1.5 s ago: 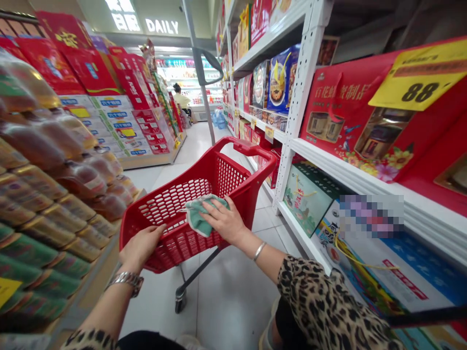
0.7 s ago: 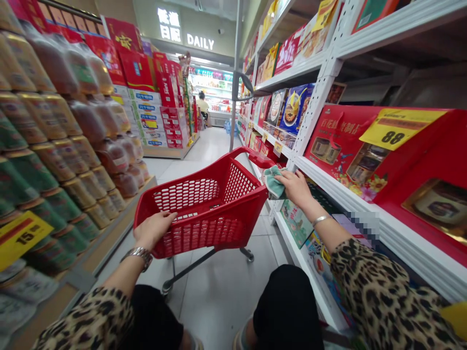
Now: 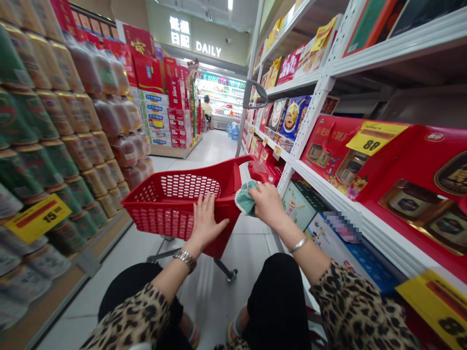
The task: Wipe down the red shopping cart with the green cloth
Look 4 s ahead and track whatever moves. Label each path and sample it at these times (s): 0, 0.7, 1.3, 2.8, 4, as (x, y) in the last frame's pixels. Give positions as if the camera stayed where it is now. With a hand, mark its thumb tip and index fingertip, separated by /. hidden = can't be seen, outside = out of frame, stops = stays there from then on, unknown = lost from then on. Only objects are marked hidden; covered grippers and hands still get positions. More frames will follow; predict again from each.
red shopping cart: (193, 204) (191, 200) (205, 200) (205, 205) (198, 202)
green cloth: (247, 197) (198, 222) (227, 207) (240, 198) (218, 193)
left hand: (223, 217)/(212, 194) (193, 224)/(180, 199) (207, 218)/(191, 187) (176, 194)/(176, 197) (165, 190)/(166, 192)
right hand: (256, 198)/(249, 197) (211, 221)/(197, 216) (240, 209)/(223, 201) (253, 202)/(241, 190) (227, 198)/(221, 183)

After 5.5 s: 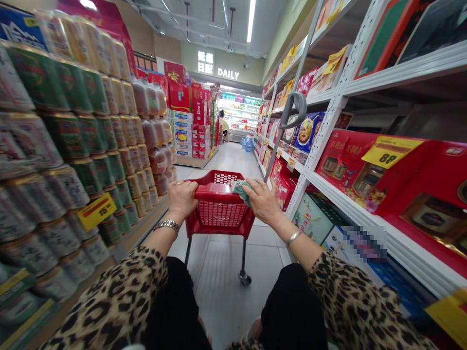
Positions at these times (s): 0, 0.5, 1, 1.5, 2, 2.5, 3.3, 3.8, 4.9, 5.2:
red shopping cart: (220, 204) (222, 205) (219, 207) (218, 204) (220, 205) (214, 201) (202, 199) (203, 201) (207, 207) (229, 209)
green cloth: (242, 190) (246, 195) (214, 194) (242, 197) (255, 195) (238, 194) (239, 202) (248, 217) (244, 142) (259, 66)
left hand: (195, 192)/(196, 195) (198, 193)/(198, 195) (196, 193)/(195, 195) (189, 193)/(189, 193) (188, 192)/(187, 193) (187, 193)/(188, 179) (215, 203)/(215, 178) (208, 205)/(206, 201) (191, 220)/(192, 214) (197, 214)/(200, 211)
right hand: (247, 198)/(240, 189) (258, 202)/(243, 194) (218, 199)/(205, 193) (251, 202)/(236, 198) (267, 200)/(251, 189) (242, 198)/(232, 188) (243, 210)/(233, 200) (259, 222)/(248, 209) (255, 155)/(254, 130) (274, 84)/(272, 32)

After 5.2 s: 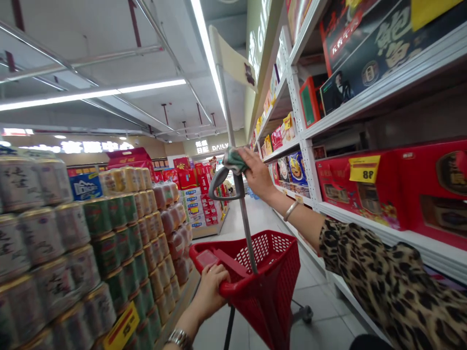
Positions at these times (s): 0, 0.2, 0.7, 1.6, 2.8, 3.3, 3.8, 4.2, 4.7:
red shopping cart: (255, 277) (269, 278) (298, 281) (302, 278) (282, 254) (287, 266) stops
green cloth: (235, 160) (235, 177) (250, 215) (243, 176) (239, 154) (230, 145) (228, 163) (220, 182) (221, 162)
left hand: (225, 295)/(227, 290) (236, 299)/(240, 284) (247, 283)/(246, 274) (249, 277)/(247, 274) (251, 278)/(250, 272) stops
right hand: (249, 165)/(235, 145) (249, 184)/(232, 169) (254, 224)/(241, 221) (253, 178)/(236, 175) (247, 159)/(231, 155) (233, 140)/(226, 143) (236, 165)/(223, 160) (224, 193)/(209, 188) (229, 170)/(213, 169)

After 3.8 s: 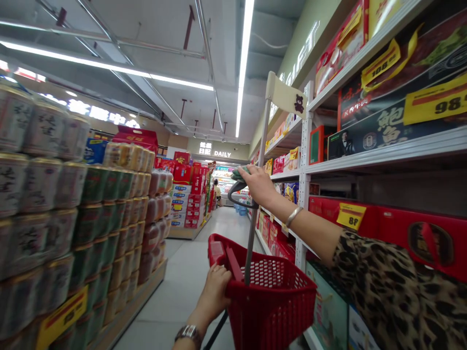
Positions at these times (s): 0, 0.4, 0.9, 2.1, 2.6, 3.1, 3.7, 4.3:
red shopping cart: (264, 290) (264, 290) (265, 287) (264, 280) (265, 283) (262, 286) stops
green cloth: (241, 174) (229, 188) (238, 171) (254, 147) (255, 162) (255, 167) stops
right hand: (248, 178)/(237, 170) (230, 199)/(218, 190) (242, 180)/(228, 175) (258, 156)/(244, 146) (256, 172)/(245, 163) (258, 174)/(249, 166) (260, 174)/(252, 167) (266, 180)/(256, 170)

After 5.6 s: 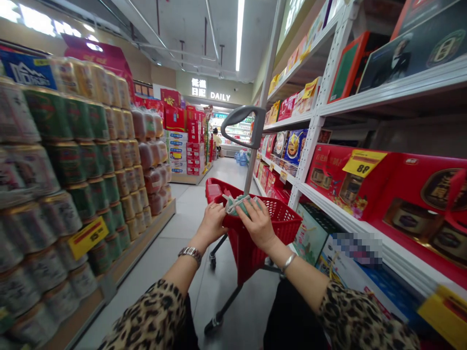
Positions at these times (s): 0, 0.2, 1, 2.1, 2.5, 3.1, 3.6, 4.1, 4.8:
red shopping cart: (252, 226) (251, 225) (251, 225) (244, 214) (243, 209) (245, 208) (243, 209) (242, 206) (243, 204)
green cloth: (239, 205) (238, 210) (263, 221) (239, 214) (257, 212) (226, 215) (237, 216) (254, 217) (247, 212)
left hand: (225, 225)/(228, 218) (225, 225)/(227, 219) (223, 221)/(221, 218) (211, 207)/(205, 204) (208, 192)/(201, 201) (206, 192)/(202, 201) (205, 190)/(202, 197) (205, 188)/(203, 195) (210, 186)/(207, 194)
right hand: (243, 215)/(235, 208) (243, 221)/(234, 215) (272, 232)/(263, 221) (240, 221)/(233, 213) (259, 216)/(252, 209) (224, 221)/(221, 217) (237, 221)/(231, 218) (254, 222)/(248, 219) (249, 216)/(243, 210)

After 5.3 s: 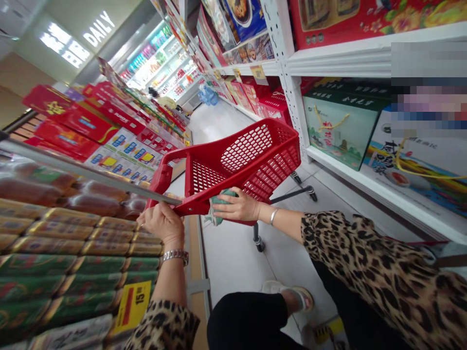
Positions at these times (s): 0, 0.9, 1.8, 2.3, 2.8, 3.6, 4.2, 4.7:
red shopping cart: (232, 173) (230, 176) (229, 173) (230, 178) (226, 176) (228, 180) stops
green cloth: (220, 207) (270, 176) (239, 206) (259, 190) (278, 168) (262, 165) (289, 138) (245, 169)
left hand: (161, 205)/(169, 215) (160, 206)/(164, 217) (162, 203)/(169, 214) (160, 207)/(164, 218) (164, 205)/(164, 218) (161, 211)/(162, 225) (162, 213)/(166, 227) (165, 213)/(176, 223)
right hand: (223, 212)/(215, 216) (272, 179)/(264, 184) (242, 212)/(237, 215) (261, 195)/(255, 198) (283, 164)/(273, 167) (262, 164)/(253, 165) (305, 136)/(292, 130) (256, 169)/(244, 165)

